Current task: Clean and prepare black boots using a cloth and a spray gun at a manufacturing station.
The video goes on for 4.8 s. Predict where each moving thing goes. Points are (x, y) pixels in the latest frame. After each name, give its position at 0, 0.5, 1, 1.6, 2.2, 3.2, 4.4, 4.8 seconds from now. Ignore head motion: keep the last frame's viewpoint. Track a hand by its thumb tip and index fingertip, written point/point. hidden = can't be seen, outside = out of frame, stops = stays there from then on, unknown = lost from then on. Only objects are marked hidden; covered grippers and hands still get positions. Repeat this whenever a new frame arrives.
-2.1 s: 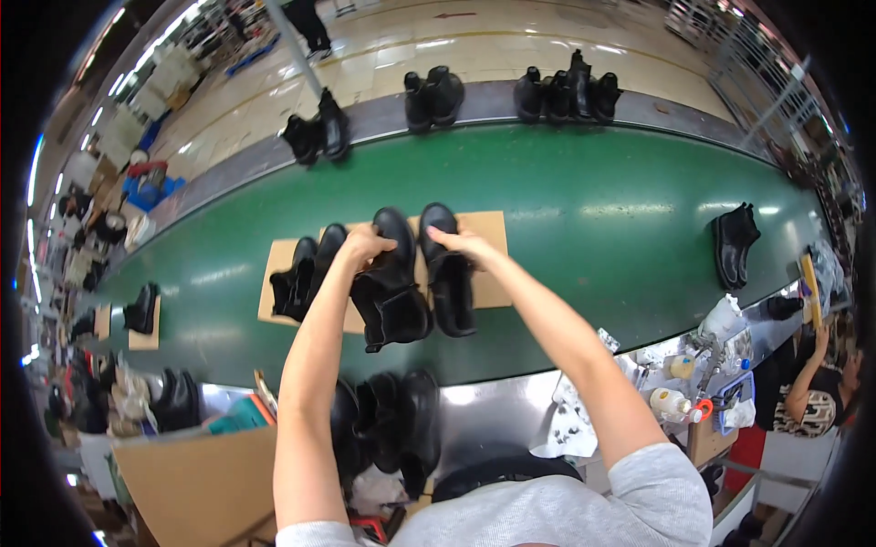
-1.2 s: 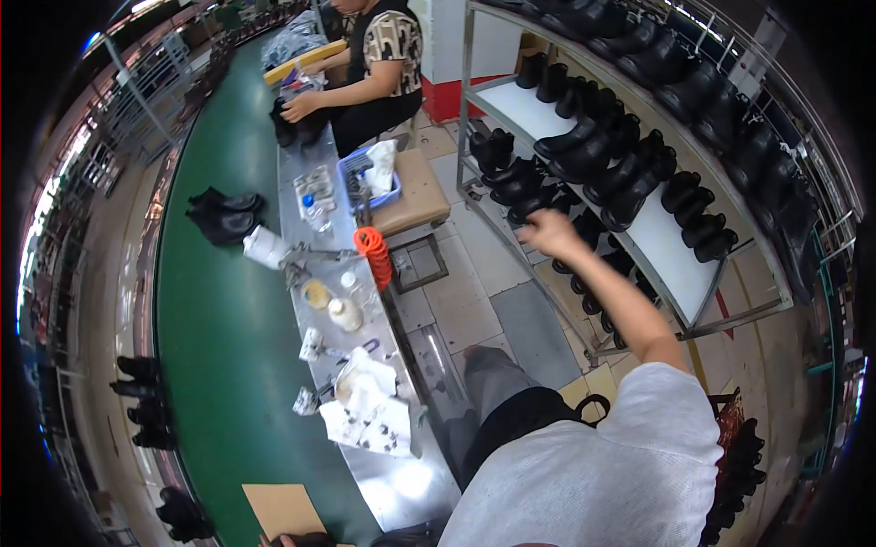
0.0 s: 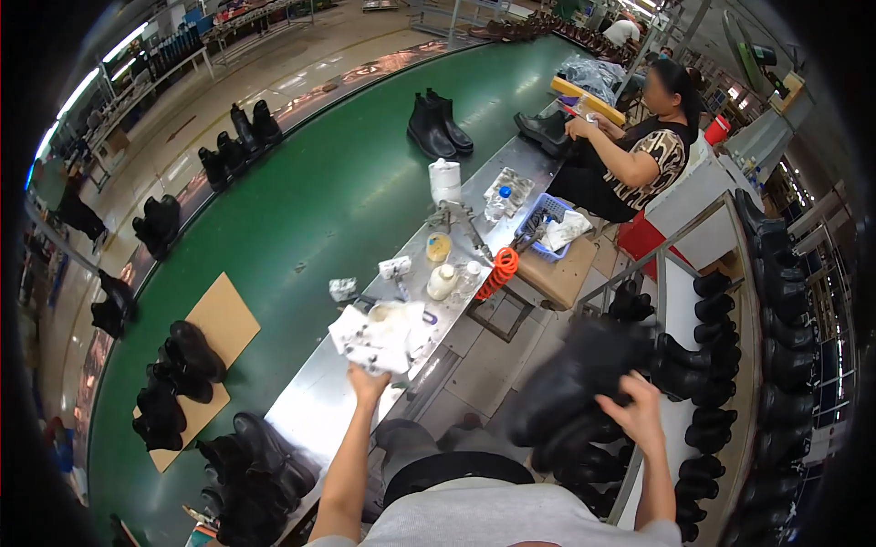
black ankle boot: (578, 438) (268, 397) (292, 413) (243, 361) (229, 376) (235, 390) (250, 375) (254, 368)
black ankle boot: (578, 376) (304, 382) (326, 396) (270, 328) (268, 327) (319, 368) stops
stained white cloth: (376, 338) (357, 351) (357, 351) (357, 351) (357, 351) (357, 351) (345, 332) (337, 325)
left hand: (389, 373)/(362, 357) (259, 414)/(271, 401) (296, 430)/(303, 422) (252, 389)/(265, 386) (243, 410)/(261, 399) (239, 419)/(243, 420) (256, 404)/(252, 412) (253, 401)/(250, 408)
right hand: (601, 402)/(628, 400) (331, 409)/(327, 400) (334, 391)/(345, 385) (297, 310)/(302, 337) (295, 310)/(298, 336) (418, 299)/(411, 291) (385, 342)/(369, 330) (369, 339)/(367, 343)

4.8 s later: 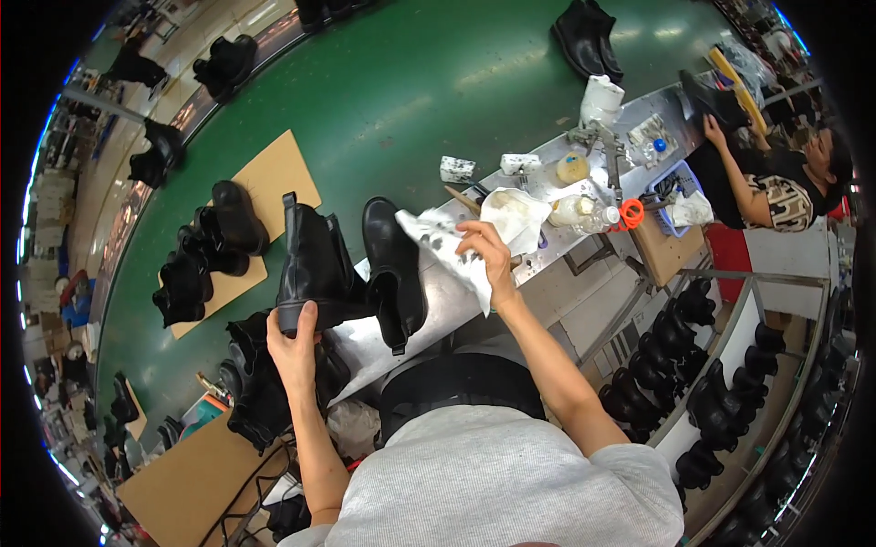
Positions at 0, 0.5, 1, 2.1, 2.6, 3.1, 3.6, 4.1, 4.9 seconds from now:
black ankle boot: (315, 267) (315, 268) (314, 268) (325, 269) (328, 297) (340, 287) (328, 290) (325, 292) (311, 286)
stained white cloth: (452, 249) (596, 288) (585, 283) (621, 238) (382, 329) (380, 284) (376, 299) (370, 300) (357, 295)
small clear plastic bottle: (597, 220) (597, 220) (636, 215) (599, 204) (528, 227) stops
left hand: (305, 304)/(297, 305) (298, 297)/(293, 303) (296, 300)/(295, 307) (335, 313)/(309, 301) (371, 329)/(317, 326) (388, 310)/(331, 315) (374, 318)/(315, 318) (368, 318)/(317, 317) (335, 315)/(300, 300)
right hand: (465, 253)/(461, 256) (614, 244)/(619, 227) (606, 247)/(618, 227) (612, 212)/(611, 198) (356, 299)/(329, 282) (351, 251)/(349, 235) (345, 277)/(323, 248) (336, 280)/(313, 251) (331, 284)/(299, 265)

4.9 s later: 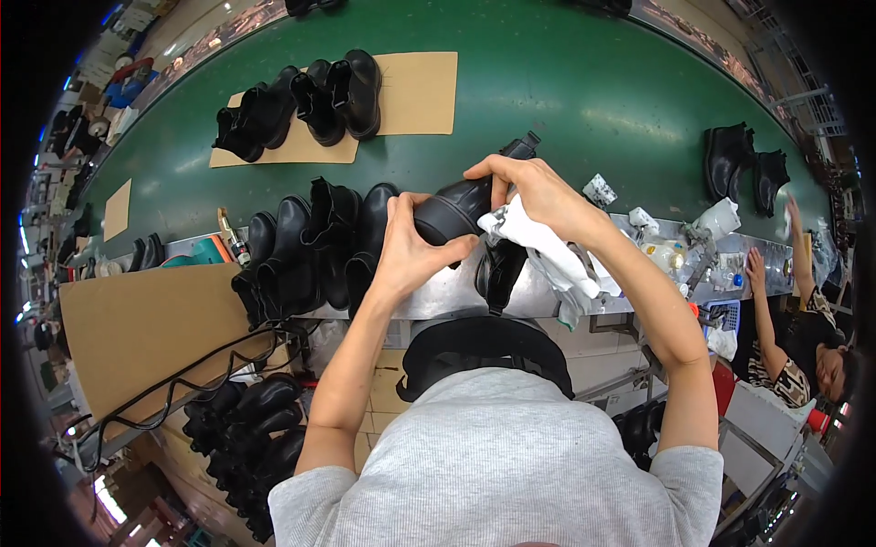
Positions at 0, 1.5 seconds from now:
black ankle boot: (465, 202) (447, 195)
stained white cloth: (542, 248) (516, 225)
left hand: (471, 244)/(430, 206) (446, 208)/(424, 188)
right hand: (495, 216)/(472, 176) (463, 193)/(454, 159)

